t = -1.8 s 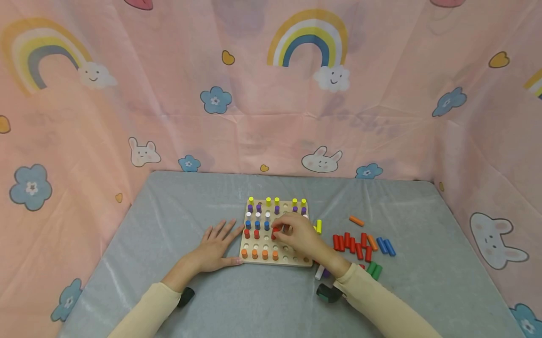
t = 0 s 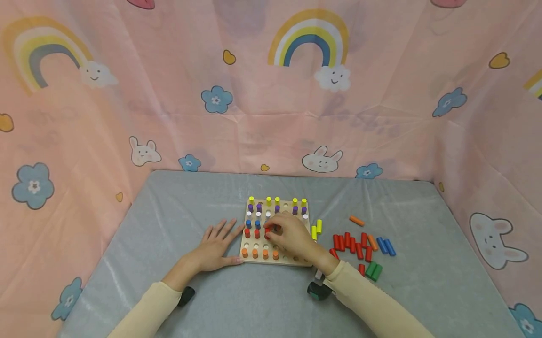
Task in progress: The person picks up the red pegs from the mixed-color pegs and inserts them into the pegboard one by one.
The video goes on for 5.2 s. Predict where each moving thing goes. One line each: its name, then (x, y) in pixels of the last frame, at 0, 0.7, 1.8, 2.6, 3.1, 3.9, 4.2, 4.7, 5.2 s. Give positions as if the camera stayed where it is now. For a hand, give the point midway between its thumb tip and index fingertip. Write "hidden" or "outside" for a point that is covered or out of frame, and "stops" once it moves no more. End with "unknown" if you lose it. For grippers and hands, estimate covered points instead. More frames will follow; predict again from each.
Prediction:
right hand: (273, 230) (272, 231) (272, 232) (275, 232) (281, 231) (300, 227) (306, 227) (317, 226) (333, 226)

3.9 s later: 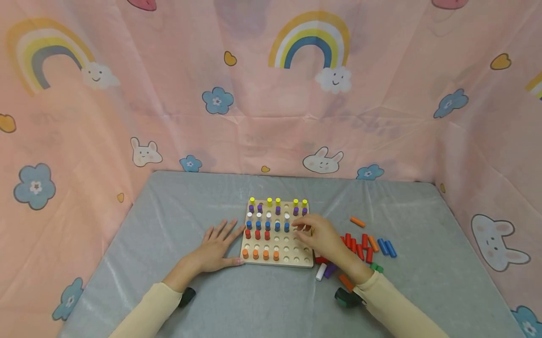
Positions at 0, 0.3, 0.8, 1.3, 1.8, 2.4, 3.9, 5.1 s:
red wooden peg: (337, 244) (337, 244) (337, 244) (337, 244) (337, 244) (336, 242) (332, 235) (327, 223)
right hand: (300, 228) (307, 228) (318, 227) (333, 227) (340, 231) (339, 233) (332, 236) (330, 225)

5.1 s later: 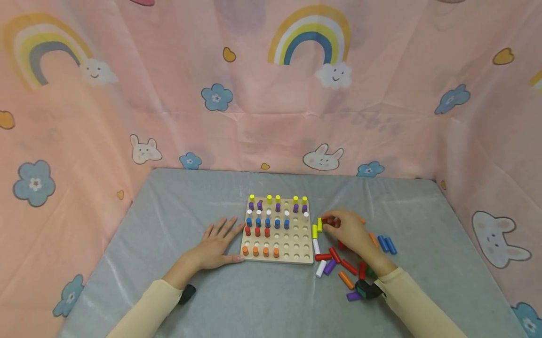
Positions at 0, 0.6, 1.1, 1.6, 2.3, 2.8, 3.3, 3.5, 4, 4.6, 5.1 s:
red wooden peg: (327, 221) (325, 217) (326, 215) (321, 215) (310, 218) (301, 220) (291, 223) (288, 224) (283, 227) (279, 228) (279, 230)
right hand: (330, 223) (329, 219) (330, 217) (325, 217) (312, 220) (303, 222) (294, 225) (291, 225) (286, 227) stops

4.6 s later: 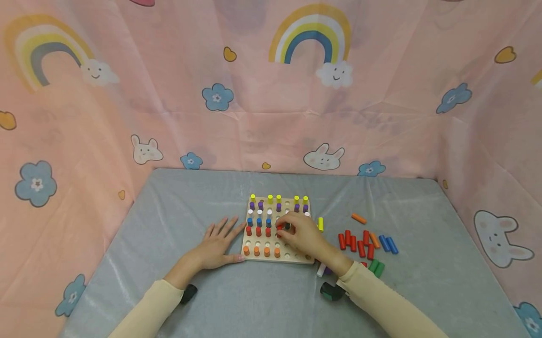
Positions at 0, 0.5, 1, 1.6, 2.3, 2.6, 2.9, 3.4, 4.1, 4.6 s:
right hand: (284, 229) (283, 229) (283, 230) (282, 230) (285, 228) (290, 226) (300, 225) (318, 224) (337, 226) (343, 230)

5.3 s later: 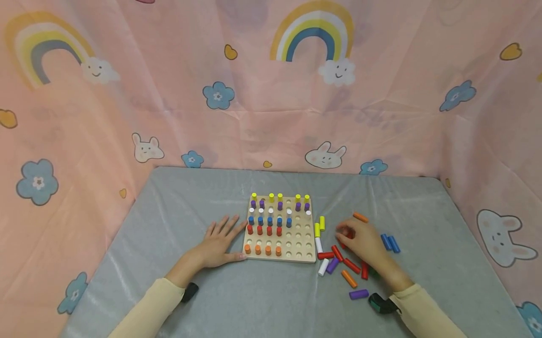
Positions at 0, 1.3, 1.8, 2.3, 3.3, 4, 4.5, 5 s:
red wooden peg: (342, 234) (337, 226) (334, 223) (326, 225) (308, 226) (296, 228) (292, 228) (291, 228)
right hand: (343, 232) (339, 226) (336, 223) (330, 222) (311, 224) (300, 227) (296, 227) (295, 228)

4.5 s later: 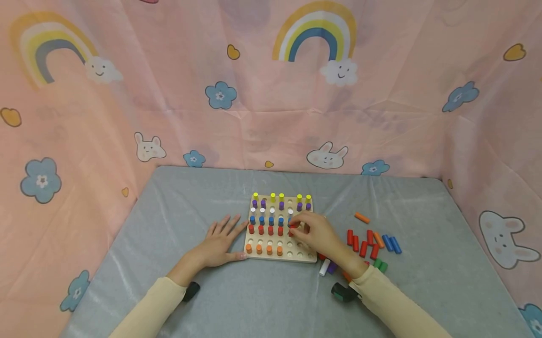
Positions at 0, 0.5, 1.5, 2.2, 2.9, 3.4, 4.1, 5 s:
right hand: (297, 227) (296, 228) (296, 230) (310, 229) (345, 224) (355, 228) (355, 230) (348, 231)

